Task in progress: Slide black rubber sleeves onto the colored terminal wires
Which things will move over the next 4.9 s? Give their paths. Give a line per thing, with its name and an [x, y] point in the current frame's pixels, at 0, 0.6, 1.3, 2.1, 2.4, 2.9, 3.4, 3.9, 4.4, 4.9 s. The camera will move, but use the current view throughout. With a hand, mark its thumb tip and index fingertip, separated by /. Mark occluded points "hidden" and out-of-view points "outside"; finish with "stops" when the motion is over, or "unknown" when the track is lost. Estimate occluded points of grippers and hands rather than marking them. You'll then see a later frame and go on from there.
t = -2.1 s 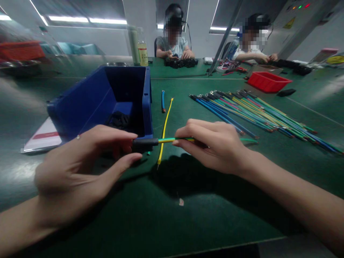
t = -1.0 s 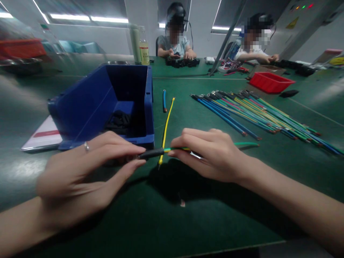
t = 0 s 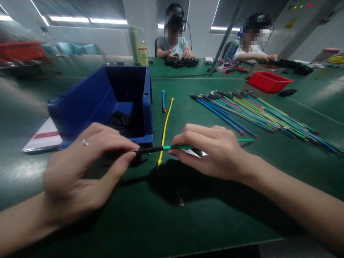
green-yellow wire with bare metal terminal: [187, 147] [179, 140] [176, 144] [176, 122] [179, 112] hidden [201, 126] [200, 114] [205, 110] [224, 115]
black rubber sleeve: [149, 150] [136, 134] [130, 136] hidden hidden [186, 57] [182, 103] [186, 99] [189, 97] [190, 95]
left hand: [130, 151]/[133, 151] [116, 137]/[119, 126] [114, 131]/[110, 131] [116, 135]/[100, 111] [121, 139]/[118, 103] [139, 155]/[140, 136] stops
right hand: [169, 147]/[171, 151] [175, 143]/[162, 142] [165, 160]/[170, 160] [180, 130]/[187, 146] [181, 116]/[188, 136] [197, 97]/[193, 96] [198, 119]/[189, 111] [204, 118]/[196, 113] [205, 114]/[199, 112] [206, 112]/[204, 112]

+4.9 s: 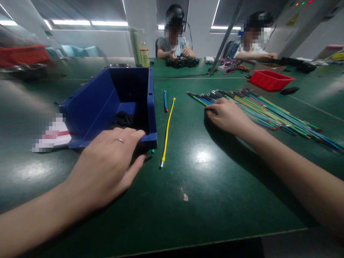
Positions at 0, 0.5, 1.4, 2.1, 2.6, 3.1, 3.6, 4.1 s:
green-yellow wire with yellow terminal collars: [167, 130] [167, 130] [167, 130] [167, 132] [167, 132] [180, 134] [193, 129] [191, 116]
left hand: [142, 152]/[144, 135] [134, 150]/[144, 135] [149, 156]/[144, 134] [139, 152]/[144, 135] [141, 151]/[144, 134] [140, 152]/[146, 136] stops
right hand: [208, 111]/[205, 111] [183, 129]/[172, 125] [159, 160]/[153, 152] [168, 155]/[162, 158] [165, 161]/[152, 157] [177, 143]/[186, 140] [189, 133]/[185, 126] [184, 122]/[190, 111]

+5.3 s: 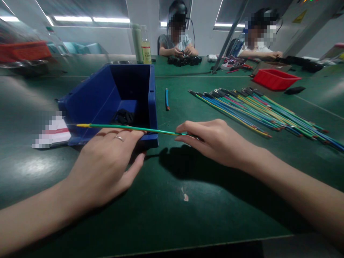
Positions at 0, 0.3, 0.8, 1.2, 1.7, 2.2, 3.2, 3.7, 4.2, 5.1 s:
green-yellow wire with yellow terminal collars: [159, 131] [160, 131] [155, 134] [158, 136] [159, 140] [166, 138] [197, 128] [197, 129] [196, 132] [196, 132]
left hand: [141, 153]/[145, 138] [140, 150]/[140, 118] [137, 150]/[146, 132] [131, 146]/[146, 134] [128, 142]/[145, 137] [133, 145]/[146, 138] [145, 148]/[129, 148] [143, 146]/[120, 148] [144, 145]/[130, 133] [144, 149]/[131, 134]
right hand: [176, 136]/[174, 138] [177, 137]/[174, 139] [185, 134]/[168, 133] [177, 136]/[183, 143] [176, 142]/[165, 142] [173, 141]/[177, 147] [183, 127]/[184, 136] [183, 129]/[186, 138] [182, 131]/[186, 141] [183, 130]/[187, 141]

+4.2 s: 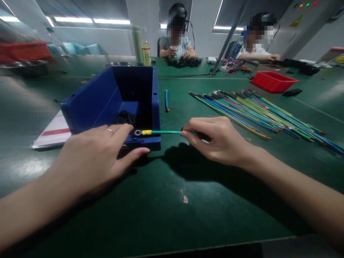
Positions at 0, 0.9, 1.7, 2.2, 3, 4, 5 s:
green-yellow wire with yellow terminal collars: [196, 134] [196, 134] [196, 134] [200, 129] [204, 127] [200, 134] [202, 132]
black rubber sleeve: hidden hidden hidden [136, 132] [137, 125] [140, 137] [140, 134]
left hand: [144, 147]/[130, 134] [145, 150]/[131, 135] [145, 151]/[133, 137] [139, 147]/[142, 130] [122, 128]/[128, 123] [140, 142]/[145, 129] [130, 134]/[138, 128]
right hand: [182, 133]/[186, 143] [183, 132]/[187, 142] [183, 134]/[188, 144] [185, 128]/[191, 139] [188, 126]/[199, 137] [183, 134]/[195, 146] [187, 132]/[199, 142]

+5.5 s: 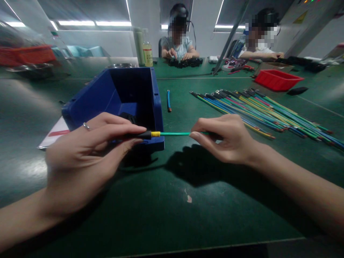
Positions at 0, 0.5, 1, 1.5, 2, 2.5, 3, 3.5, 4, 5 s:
green-yellow wire with yellow terminal collars: [202, 134] [193, 140] [192, 143] [194, 136] [198, 129] [202, 122] [215, 134] [220, 148] [213, 135] [221, 114]
black rubber sleeve: [141, 135] [144, 139] [152, 146] [155, 141] [158, 133] [165, 109] [183, 112] [189, 113] [194, 103] [193, 96]
left hand: [136, 137]/[144, 130] [140, 138]/[148, 134] [149, 152]/[155, 142] [142, 145]/[145, 130] [138, 140]/[143, 133] [144, 145]/[140, 129] [148, 148]/[132, 150] [149, 147]/[138, 146] [149, 146]/[138, 148] [142, 138]/[142, 137]
right hand: [186, 136]/[200, 146] [180, 140]/[191, 152] [179, 144]/[191, 155] [183, 138]/[193, 148] [189, 129]/[194, 137] [190, 120]/[199, 129] [199, 122]/[200, 128] [202, 132]/[208, 138] [205, 121]/[207, 124] [223, 104]/[215, 100]

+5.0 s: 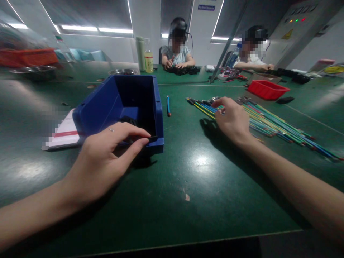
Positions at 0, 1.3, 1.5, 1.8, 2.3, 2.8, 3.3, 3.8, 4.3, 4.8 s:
short blue wire: [168, 106] [165, 108] [170, 112] [170, 112] [174, 121] [180, 125] [182, 128] [186, 129] [189, 131] [190, 130]
left hand: [146, 140]/[145, 139] [151, 146]/[151, 143] [150, 145]/[150, 143] [150, 146]/[151, 143] [150, 147]/[151, 144] [150, 148]/[154, 147] stops
right hand: [219, 110]/[211, 107] [168, 122]/[163, 118] [171, 119]/[168, 120] [171, 120]/[168, 113] [180, 130]/[172, 124] [187, 127]/[179, 126] [185, 130]/[178, 130] [173, 132]/[181, 135] [171, 135]/[181, 140] [172, 130]/[178, 133]

